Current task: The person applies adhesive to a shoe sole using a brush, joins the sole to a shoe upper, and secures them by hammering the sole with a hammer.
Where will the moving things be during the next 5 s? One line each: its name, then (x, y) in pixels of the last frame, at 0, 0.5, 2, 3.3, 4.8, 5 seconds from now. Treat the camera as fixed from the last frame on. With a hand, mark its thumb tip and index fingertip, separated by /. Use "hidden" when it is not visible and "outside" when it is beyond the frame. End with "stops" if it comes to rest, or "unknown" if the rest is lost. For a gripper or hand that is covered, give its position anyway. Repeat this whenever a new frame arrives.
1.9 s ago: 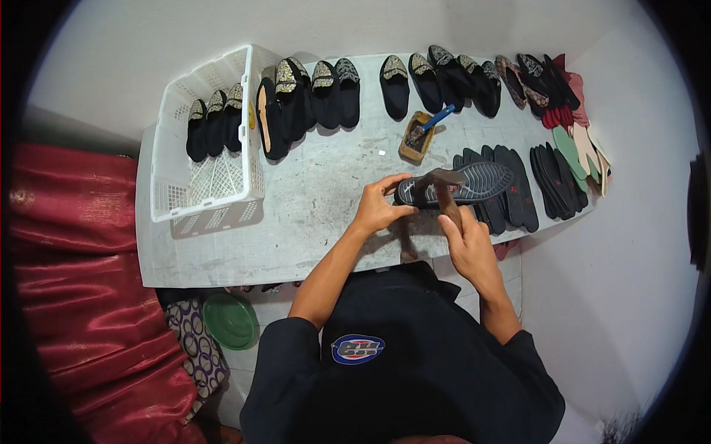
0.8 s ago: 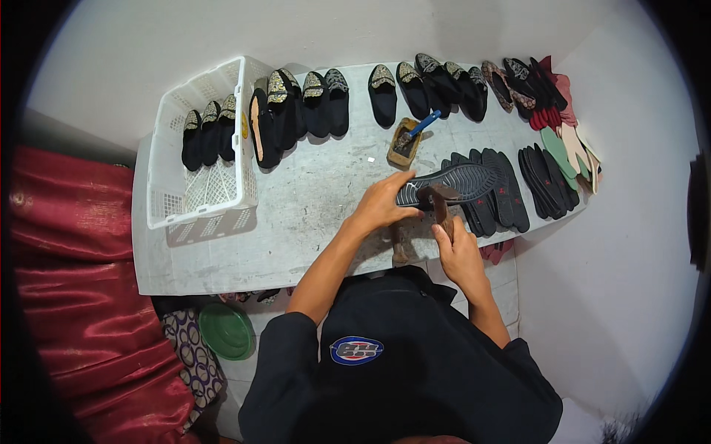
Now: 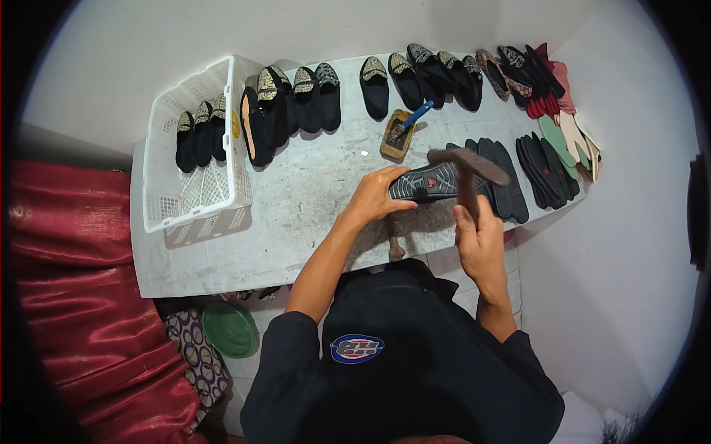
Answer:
black loafer with patterned toe and ribbed sole: (440, 182) (438, 183) (415, 186) stops
hammer with wooden handle: (468, 193) (476, 194) (468, 206) (456, 181) (454, 178) (466, 170)
left hand: (414, 208)/(407, 170) (412, 209)/(405, 170) (388, 213)/(382, 177) (398, 209)/(390, 174) stops
right hand: (450, 210)/(457, 216) (459, 212)/(468, 218) (451, 217)/(458, 218) (454, 194)/(463, 207) (450, 189)/(458, 199) (459, 188)/(465, 201)

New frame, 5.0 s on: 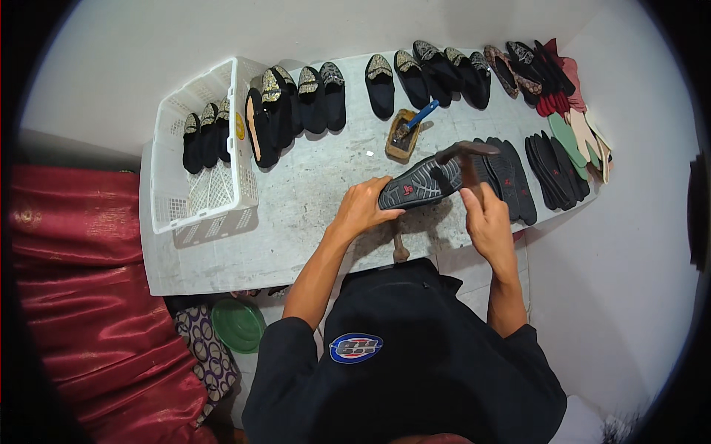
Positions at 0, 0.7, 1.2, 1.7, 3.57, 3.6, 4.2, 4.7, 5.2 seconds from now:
black loafer with patterned toe and ribbed sole: (422, 183) (422, 182) (418, 182) (417, 182) (401, 190) (400, 189) (404, 191) (407, 190) (407, 185)
hammer with wooden handle: (470, 174) (448, 202) (447, 199) (447, 202) (474, 190) (478, 185) (489, 207) (457, 211) (446, 220)
left hand: (400, 213)/(391, 179) (397, 213)/(387, 180) (392, 212)/(384, 182) (392, 216)/(383, 185) (373, 222)/(370, 190) (373, 221)/(370, 189) (375, 220)/(372, 189) stops
right hand: (463, 193)/(469, 206) (448, 213)/(459, 219) (446, 211)/(458, 218) (446, 219)/(459, 224) (469, 201)/(477, 210) (474, 199)/(480, 209) (469, 215)/(474, 222) (456, 226)/(463, 228) (441, 234)/(452, 236)

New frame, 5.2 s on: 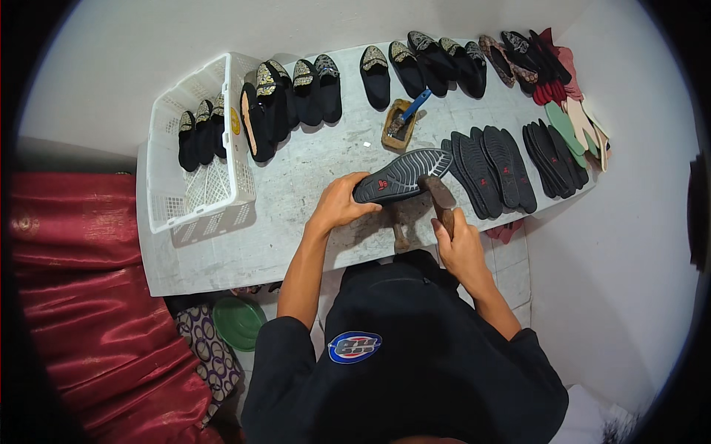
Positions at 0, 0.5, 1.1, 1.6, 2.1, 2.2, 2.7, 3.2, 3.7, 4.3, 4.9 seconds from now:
black loafer with patterned toe and ribbed sole: (402, 175) (420, 171) (419, 171) (419, 171) (420, 173) (419, 174) (420, 172) (422, 172) (422, 170) (419, 173) (414, 173)
hammer with wooden handle: (443, 208) (449, 204) (451, 185) (449, 180) (442, 172) (440, 182) (433, 172) (425, 184) (419, 197) (439, 179) (470, 171)
left hand: (377, 212)/(370, 181) (393, 201)/(384, 171) (393, 204)/(384, 175) (394, 204)/(384, 173) (395, 205)/(385, 175) (394, 204)/(386, 176) (396, 205)/(387, 174) (395, 204)/(387, 174) (395, 201)/(387, 172) (392, 207)/(385, 177) (391, 208)/(383, 176)
right hand: (438, 222)/(450, 224) (446, 220)/(456, 222) (450, 207)/(455, 210) (444, 201)/(454, 209) (433, 194)/(443, 201) (429, 195)/(439, 197) (424, 191)/(439, 195) (422, 195)/(435, 197) (424, 209)/(436, 207) (436, 202)/(449, 205) (452, 190)/(461, 195)

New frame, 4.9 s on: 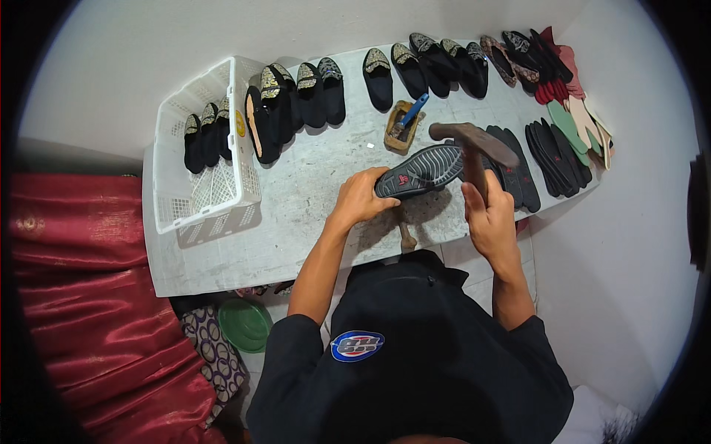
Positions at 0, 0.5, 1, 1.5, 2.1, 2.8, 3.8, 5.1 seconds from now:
black loafer with patterned toe and ribbed sole: (420, 172) (419, 172) (413, 173) (413, 174) (414, 173) (404, 177) (445, 166) (435, 137)
hammer with wooden handle: (474, 168) (498, 162) (479, 171) (449, 185) (453, 198) stops
left hand: (397, 206)/(389, 175) (392, 206)/(386, 178) (390, 209)/(382, 176) (392, 209)/(379, 175) (390, 194)/(374, 162) (348, 184)/(361, 185) (426, 151)/(411, 143) (376, 165)/(382, 135)
right hand: (457, 187)/(466, 193) (489, 178)/(486, 189) (469, 183)/(477, 182) (442, 199)/(452, 195) (465, 163)/(464, 159) (445, 144)/(439, 145) (476, 162)/(468, 170) (498, 148)/(495, 128)

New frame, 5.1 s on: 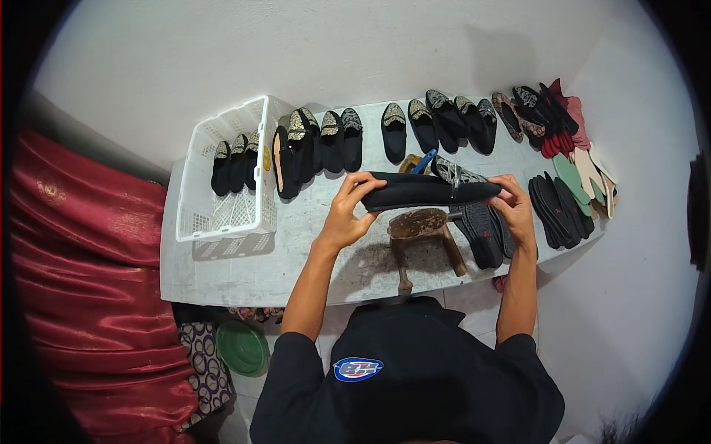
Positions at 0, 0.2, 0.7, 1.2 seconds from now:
black loafer with patterned toe and ribbed sole: (431, 189) (423, 198) (409, 213) (386, 212)
left hand: (379, 210)/(384, 184) (366, 219)/(378, 199) (365, 229)/(353, 206) (328, 231)/(340, 217)
right hand: (489, 200)/(488, 181) (487, 206)/(485, 188) (462, 204)/(465, 191) (438, 197)/(442, 184)

